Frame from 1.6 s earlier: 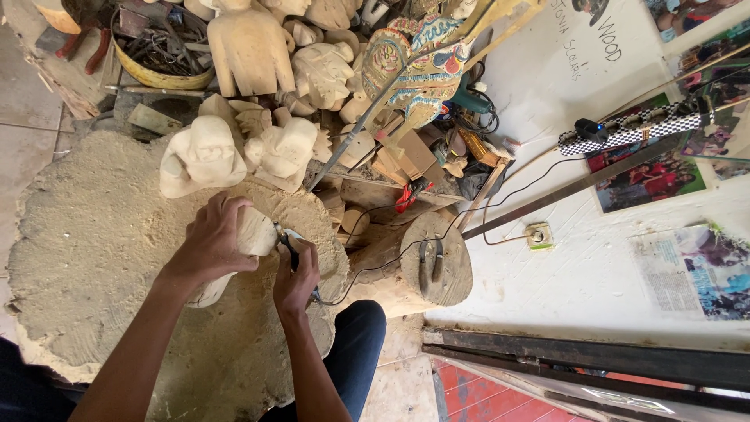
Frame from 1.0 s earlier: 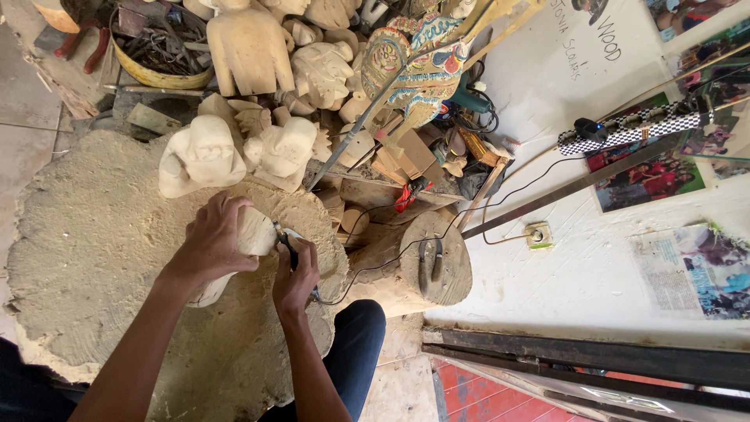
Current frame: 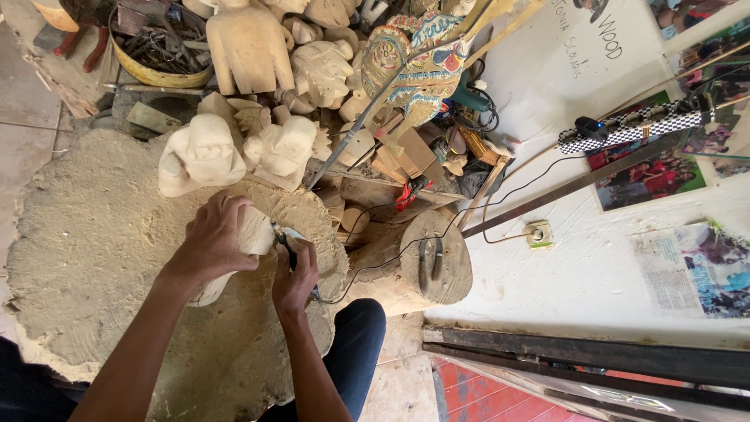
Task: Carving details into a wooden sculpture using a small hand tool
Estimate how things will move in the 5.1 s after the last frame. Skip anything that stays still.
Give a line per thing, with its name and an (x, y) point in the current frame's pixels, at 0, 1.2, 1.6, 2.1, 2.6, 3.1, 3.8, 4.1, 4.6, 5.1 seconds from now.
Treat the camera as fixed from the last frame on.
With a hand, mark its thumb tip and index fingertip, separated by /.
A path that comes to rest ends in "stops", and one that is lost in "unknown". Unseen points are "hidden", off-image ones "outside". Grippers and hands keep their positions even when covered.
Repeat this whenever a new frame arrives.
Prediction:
left hand: (258, 264)/(247, 207) (260, 263)/(246, 206) (264, 263)/(245, 205) (266, 258)/(241, 201) stops

